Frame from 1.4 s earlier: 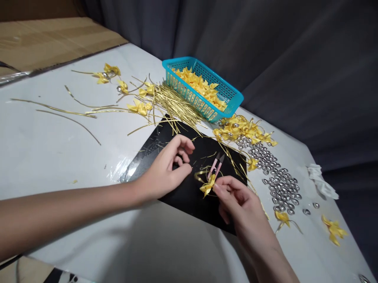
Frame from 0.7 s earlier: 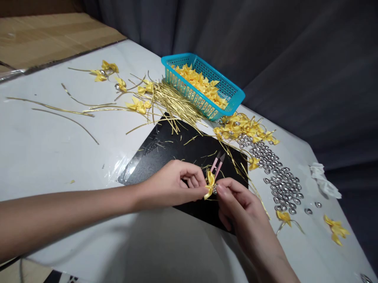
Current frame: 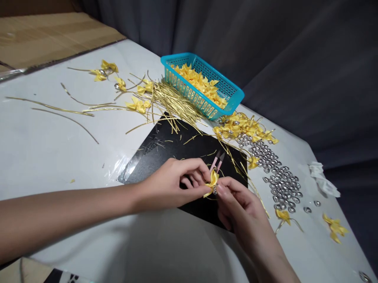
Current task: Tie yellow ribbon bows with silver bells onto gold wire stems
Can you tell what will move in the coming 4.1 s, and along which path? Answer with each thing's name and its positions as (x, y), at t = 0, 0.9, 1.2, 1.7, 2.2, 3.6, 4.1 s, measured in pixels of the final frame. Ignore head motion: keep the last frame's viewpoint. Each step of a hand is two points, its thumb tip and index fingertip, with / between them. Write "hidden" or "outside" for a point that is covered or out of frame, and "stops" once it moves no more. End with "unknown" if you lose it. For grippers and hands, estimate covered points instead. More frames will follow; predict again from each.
yellow ribbon bow with silver bell: (213, 184) (211, 184) (210, 183) (208, 183) (207, 195) (210, 188) (211, 189)
gold wire stem: (210, 197) (208, 198) (207, 198) hidden hidden (207, 209) (207, 210)
left hand: (213, 189)/(210, 185) (208, 187)/(210, 192) (206, 190)/(209, 193) (199, 188)/(198, 196) (205, 193)/(203, 194) (211, 191)/(213, 185) (211, 191)/(214, 185)
right hand: (215, 184)/(210, 192) (213, 184)/(209, 192) (212, 184)/(207, 193) (208, 188)/(204, 198) (212, 187)/(211, 194) (212, 186)/(207, 195) (213, 188)/(209, 197)

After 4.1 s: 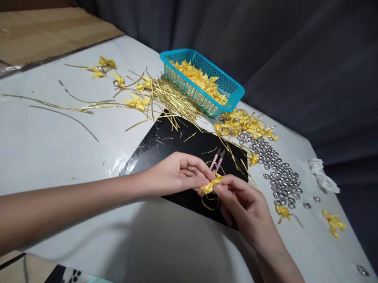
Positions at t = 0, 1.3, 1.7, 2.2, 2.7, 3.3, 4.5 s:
yellow ribbon bow with silver bell: (211, 185) (211, 187) (211, 190) (211, 181) (205, 170) (212, 174) (203, 174)
gold wire stem: (208, 206) (203, 207) (202, 208) (209, 199) (225, 176) (222, 177) (249, 179)
left hand: (211, 187)/(215, 181) (217, 189)/(211, 179) (214, 189)/(206, 183) (212, 178)/(215, 166) (203, 172)/(212, 158) (205, 175)/(206, 180) (208, 179)/(207, 176)
right hand: (214, 184)/(209, 193) (214, 188)/(213, 201) (214, 190)/(213, 205) (234, 180)/(223, 190) (283, 174)/(286, 173) (216, 181)/(212, 183) (302, 178)/(301, 164)

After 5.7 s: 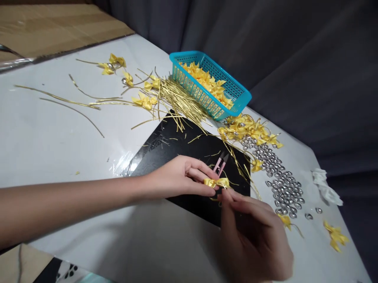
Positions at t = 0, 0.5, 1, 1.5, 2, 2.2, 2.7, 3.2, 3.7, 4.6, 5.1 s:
yellow ribbon bow with silver bell: (217, 183) (218, 184) (210, 165) (211, 169) (215, 179) (207, 183) (214, 172) (209, 158) (209, 167) (208, 175) (208, 176)
gold wire stem: (216, 198) (213, 193) (210, 184) (205, 184) (199, 193) (195, 197) (217, 191) (228, 178) (208, 186) (218, 189) (216, 192)
left hand: (218, 195)/(218, 182) (220, 183)/(220, 183) (212, 161)/(213, 162) (213, 164)/(213, 165) (216, 178)/(214, 176) (217, 182)/(214, 182) (216, 168)/(213, 168) (212, 158)/(208, 154) (216, 167)/(207, 167) (214, 175)/(205, 175) (214, 176)/(205, 175)
right hand: (224, 198)/(230, 202) (215, 194)/(217, 203) (223, 184)/(226, 182) (218, 181)/(214, 175) (217, 185)/(223, 180) (215, 186)/(213, 182) (206, 188)/(206, 179) (247, 194)/(235, 190) (225, 187)/(226, 179) (223, 186)/(218, 181) (224, 179)/(220, 191)

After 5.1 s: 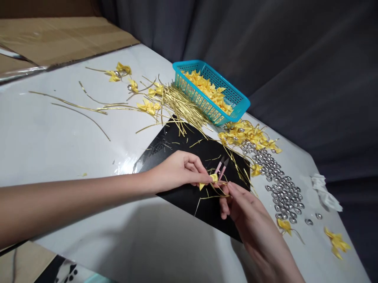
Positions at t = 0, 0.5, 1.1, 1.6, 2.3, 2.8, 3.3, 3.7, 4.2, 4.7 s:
yellow ribbon bow with silver bell: (210, 180) (210, 180) (212, 185) (205, 160) (214, 182) (217, 186) (218, 187) (220, 188) (216, 183) (212, 175)
gold wire stem: (217, 196) (218, 191) (228, 177) (230, 195) (217, 206) (217, 202) (215, 201) (215, 197) (215, 191) (210, 186)
left hand: (215, 180)/(207, 178) (215, 180)/(207, 179) (215, 189)/(208, 184) (206, 164)/(200, 162) (217, 190)/(209, 181) (217, 190)/(214, 185) (220, 188)/(215, 185) (222, 188)/(219, 187) (218, 181)/(214, 180) (214, 172)/(209, 174)
right hand: (225, 183)/(221, 194) (230, 182)/(222, 190) (251, 182)/(253, 170) (249, 232)/(247, 225) (238, 200)/(238, 202) (232, 191)/(220, 188) (218, 196)/(217, 191) (219, 196)/(220, 190) (220, 187)/(220, 188) (220, 190)/(216, 188)

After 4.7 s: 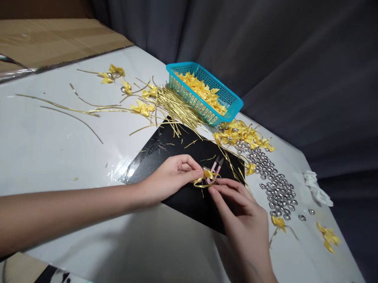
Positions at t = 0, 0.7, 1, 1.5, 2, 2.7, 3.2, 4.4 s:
yellow ribbon bow with silver bell: (206, 175) (208, 200) (208, 207) (207, 185) (205, 179) (202, 190) (203, 191) (203, 187)
gold wire stem: (204, 186) (199, 214) (197, 218) (199, 202) (195, 191) (196, 200) (194, 204) (194, 201)
left hand: (207, 172)/(202, 174) (210, 197)/(205, 183) (208, 205)/(205, 192) (206, 181)/(193, 172) (203, 176)/(186, 173) (197, 186)/(188, 177) (198, 189)/(186, 174) (199, 187)/(185, 171)
right hand: (213, 189)/(210, 188) (218, 195)/(213, 194) (215, 192)/(210, 191) (225, 194)/(219, 192) (205, 199)/(196, 194) (214, 199)/(209, 194) (220, 192)/(214, 189) (215, 198)/(206, 196)

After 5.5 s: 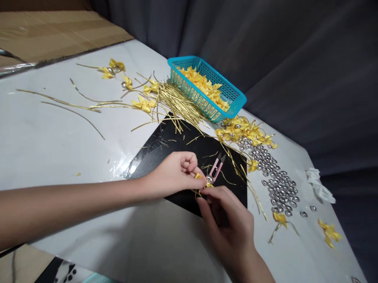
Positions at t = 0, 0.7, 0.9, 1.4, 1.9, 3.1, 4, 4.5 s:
yellow ribbon bow with silver bell: (206, 181) (208, 193) (208, 195) (210, 191) (212, 195) (207, 193) (203, 191) (204, 192)
gold wire stem: (197, 194) (197, 206) (198, 205) (199, 205) (201, 209) (223, 188) (232, 190) (239, 194)
left hand: (208, 185)/(189, 171) (209, 196)/(193, 177) (213, 198)/(196, 178) (211, 189)/(192, 175) (212, 193)/(194, 177) (204, 191)/(190, 181) (200, 188)/(189, 181) (198, 189)/(188, 181)
right hand: (204, 199)/(199, 193) (215, 193)/(210, 194) (215, 194)/(209, 195) (215, 187)/(212, 179) (216, 183)/(213, 187) (264, 183)/(260, 185) (292, 188)/(294, 187) (290, 194)/(293, 186)

